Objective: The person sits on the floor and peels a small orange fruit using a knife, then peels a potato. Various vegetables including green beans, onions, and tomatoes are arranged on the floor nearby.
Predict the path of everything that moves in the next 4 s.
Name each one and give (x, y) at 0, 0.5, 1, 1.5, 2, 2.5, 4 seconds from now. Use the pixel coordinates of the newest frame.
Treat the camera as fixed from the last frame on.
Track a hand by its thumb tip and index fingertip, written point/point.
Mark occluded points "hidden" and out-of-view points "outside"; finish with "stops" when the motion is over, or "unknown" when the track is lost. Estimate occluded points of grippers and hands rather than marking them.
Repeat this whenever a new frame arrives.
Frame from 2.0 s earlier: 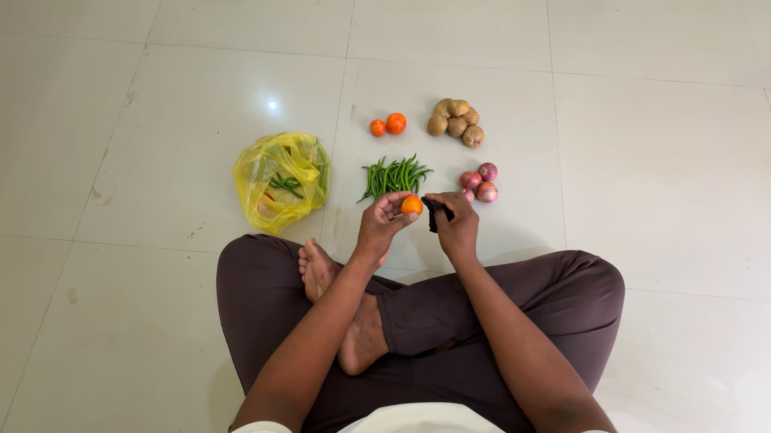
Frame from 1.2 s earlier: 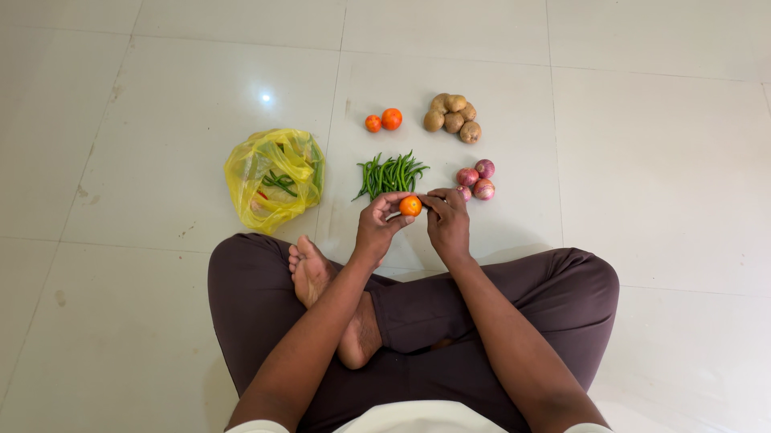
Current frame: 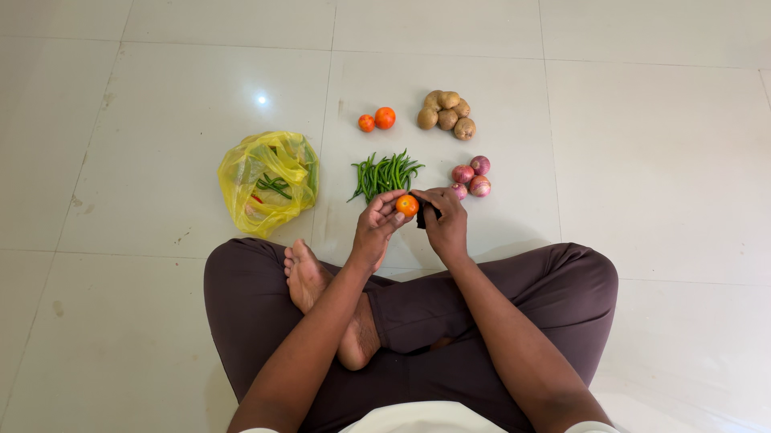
small black cloth: (423, 213) (423, 210) (423, 211) (423, 213) (417, 214) (410, 221) (420, 207)
right hand: (427, 204)/(415, 190) (426, 203)/(414, 191) (427, 205)/(412, 192) (427, 208)/(412, 192) (422, 212)/(409, 198) (412, 218)/(400, 203) (419, 213)/(406, 197)

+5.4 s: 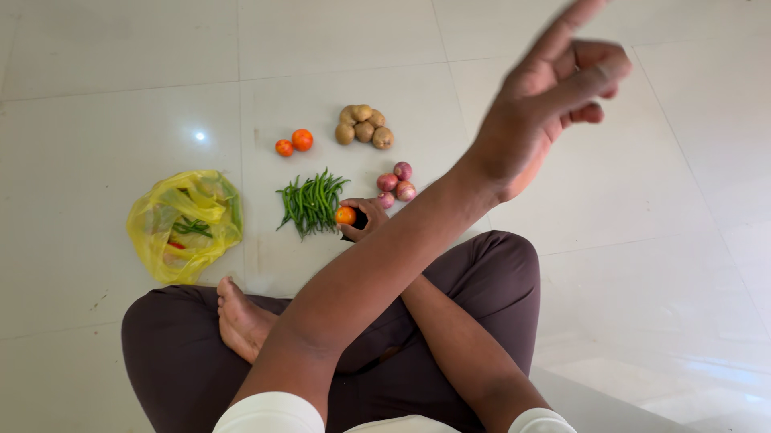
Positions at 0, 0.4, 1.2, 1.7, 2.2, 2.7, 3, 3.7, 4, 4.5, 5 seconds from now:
small orange tomato: (346, 215) (333, 217) (334, 215) (338, 215) (328, 226) (326, 228) (324, 223) (334, 232) (286, 199) (297, 155) (305, 154)
small black cloth: (359, 220) (346, 221) (348, 218) (351, 219) (341, 231) (339, 236) (339, 237) (344, 227) (332, 241) (327, 239) (326, 242)
left hand: (586, 89)/(581, 19) (222, 301)/(221, 294) (228, 265)/(190, 262) (652, 110)/(670, 29) (313, 231)/(313, 226) (320, 230)/(326, 218) (322, 229)/(323, 214) (330, 242)/(330, 220) (287, 203)/(279, 191) (304, 160)/(293, 145) (320, 155)/(291, 119)
right hand: (341, 226)/(346, 204) (330, 230)/(332, 206) (329, 227)/(331, 202) (332, 228)/(336, 204) (328, 242)/(325, 211) (342, 230)/(329, 217) (340, 233)/(330, 223) (344, 227)/(327, 218) (331, 238)/(317, 229) (334, 241)/(318, 235) (334, 245)/(316, 240)

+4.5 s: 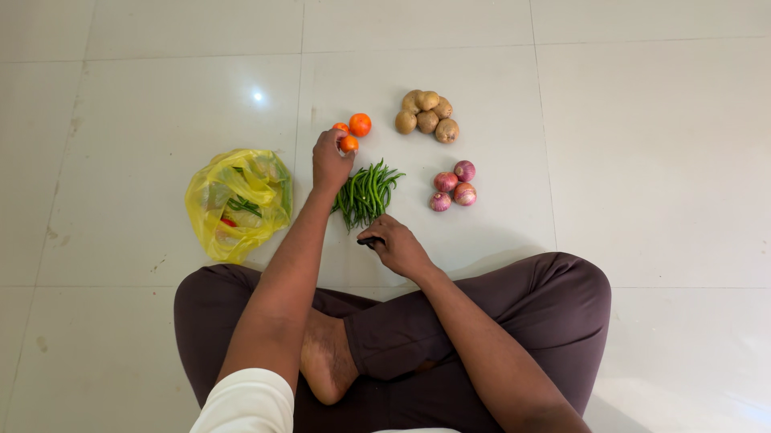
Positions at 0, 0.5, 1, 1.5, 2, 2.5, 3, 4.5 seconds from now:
small black cloth: (371, 242) (369, 245) (368, 246) (373, 265) (376, 283) (374, 278) stops
left hand: (355, 152)/(345, 136) (371, 148)/(345, 107) (367, 132)/(339, 104) (283, 175)/(278, 182) (253, 218)/(264, 192) (238, 203)/(227, 173) (225, 195)/(212, 180) (223, 205)/(220, 200)
right hand: (378, 244)/(362, 237) (378, 249)/(360, 242) (376, 250)/(359, 243) (384, 306)/(377, 309) (378, 287)/(377, 294) (376, 281)/(372, 286) (374, 280)/(370, 285) (377, 278)/(371, 280)

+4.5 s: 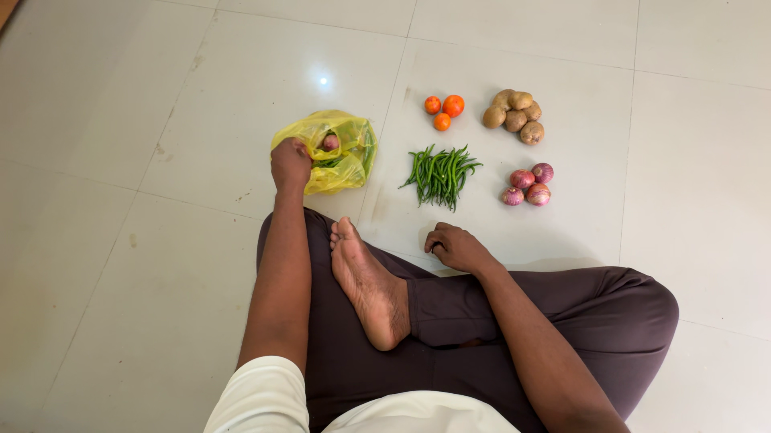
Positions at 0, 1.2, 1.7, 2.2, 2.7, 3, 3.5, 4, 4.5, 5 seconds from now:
small black cloth: (435, 247) (434, 241) (433, 240) (455, 208) (477, 205) (466, 215) (465, 213) (463, 211) (467, 222) (464, 217)
small brown potato: hidden hidden hidden (313, 152) (438, 206) (447, 204) (450, 205) (452, 209) (441, 199) (447, 205)
left hand: (306, 154)/(304, 150) (319, 163)/(316, 148) (321, 147)/(313, 143) (321, 158)/(311, 148) (429, 197)/(436, 188) (442, 207)/(446, 190) (448, 214)/(454, 192) (448, 216)/(454, 194) (432, 198)/(436, 185) (448, 216)/(446, 187)
right hand: (437, 249)/(430, 251) (439, 245)/(429, 242) (439, 241)/(427, 237) (463, 198)/(458, 187) (476, 201)/(478, 187) (466, 210)/(461, 190) (468, 212)/(457, 198) (466, 212)/(458, 197) (470, 217)/(462, 200) (467, 215)/(459, 195)

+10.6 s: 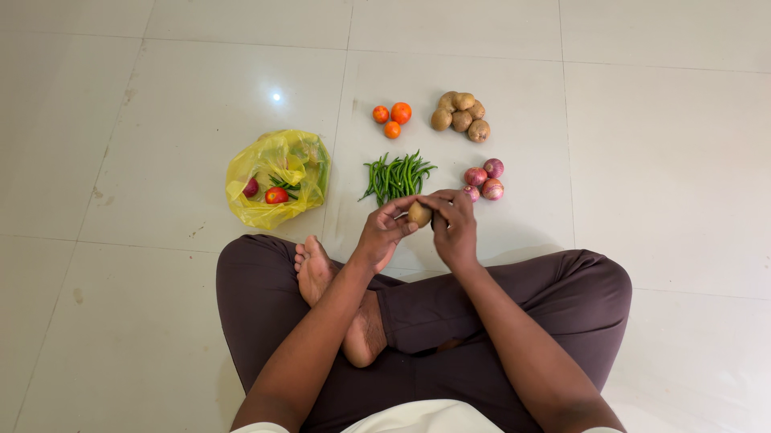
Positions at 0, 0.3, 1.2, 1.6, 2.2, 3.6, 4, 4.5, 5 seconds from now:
small brown potato: (419, 213) (418, 208) (420, 211) (414, 207) (417, 211) (410, 204) (412, 206) (412, 208) (405, 205)
left hand: (416, 226)/(417, 198) (415, 226)/(417, 197) (411, 221)/(418, 194) (405, 214)/(414, 191) (415, 225)/(415, 195) (409, 218)/(408, 192) (407, 219)/(411, 189) (406, 218)/(411, 191) (401, 209)/(403, 199)

